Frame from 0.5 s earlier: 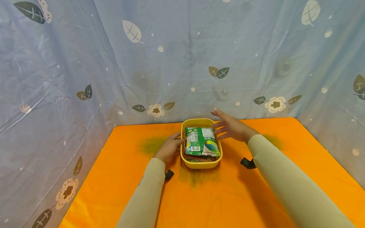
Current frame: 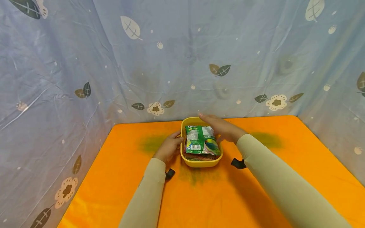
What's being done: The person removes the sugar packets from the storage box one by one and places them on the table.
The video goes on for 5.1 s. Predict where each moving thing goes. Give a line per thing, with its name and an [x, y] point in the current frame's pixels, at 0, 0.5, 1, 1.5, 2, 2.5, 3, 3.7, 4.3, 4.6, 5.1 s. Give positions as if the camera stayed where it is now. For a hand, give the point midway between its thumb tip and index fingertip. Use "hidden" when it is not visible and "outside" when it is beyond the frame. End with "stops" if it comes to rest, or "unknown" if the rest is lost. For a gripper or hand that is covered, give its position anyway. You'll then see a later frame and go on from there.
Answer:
green candy packet: [202, 140] [202, 140] [197, 139] [196, 137] [197, 134] [195, 135] [196, 131] [201, 125] [212, 122] [218, 121] [228, 121]
right hand: [202, 117] [200, 119] [202, 123] [199, 125] [200, 125] [199, 128] [200, 124] [205, 118] [216, 114] [223, 114] [234, 114]

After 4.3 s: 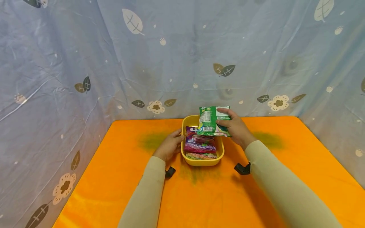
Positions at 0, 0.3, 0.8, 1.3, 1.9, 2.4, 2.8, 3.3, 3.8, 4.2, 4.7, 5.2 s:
green candy packet: [214, 122] [220, 121] [231, 121] [240, 123] [242, 130] [240, 132] stops
right hand: [219, 114] [226, 114] [237, 114] [245, 116] [246, 124] [244, 127] [242, 127] [245, 127] [249, 127] [253, 126] [252, 123] [247, 121]

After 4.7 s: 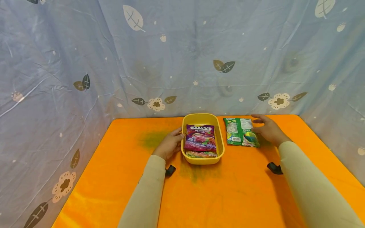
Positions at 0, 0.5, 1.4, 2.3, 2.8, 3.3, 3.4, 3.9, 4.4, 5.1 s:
right hand: [253, 121] [247, 119] [233, 116] [221, 116] [215, 118] [208, 122] [207, 123] [202, 128] [205, 126] [206, 126]

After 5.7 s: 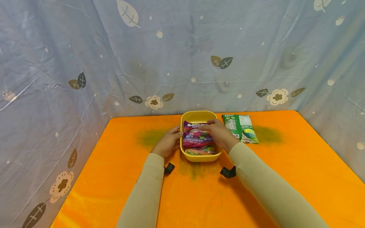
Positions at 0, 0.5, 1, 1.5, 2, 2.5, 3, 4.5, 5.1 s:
purple Fox's berries candy packet: [198, 135] [198, 134] [198, 136] [198, 136] [198, 135] [197, 132] [197, 126] [219, 117] [229, 116]
right hand: [205, 124] [204, 123] [197, 128] [196, 128] [196, 128] [197, 125] [198, 119] [221, 110] [232, 109]

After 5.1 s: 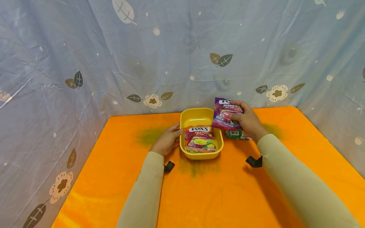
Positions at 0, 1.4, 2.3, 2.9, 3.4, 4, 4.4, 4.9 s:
purple Fox's berries candy packet: [229, 114] [259, 122] [262, 124] [269, 126] stops
right hand: [231, 107] [262, 113] [265, 117] [269, 120] [269, 120] [274, 122] [276, 122] [277, 118]

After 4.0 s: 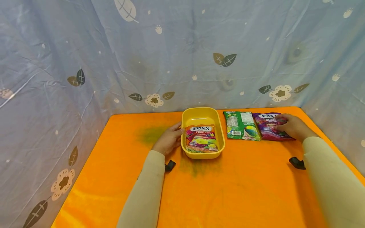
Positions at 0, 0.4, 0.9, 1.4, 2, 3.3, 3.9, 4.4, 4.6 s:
right hand: [276, 121] [278, 121] [279, 118] [273, 114] [258, 112] [227, 112] [214, 115] [203, 126] [202, 127]

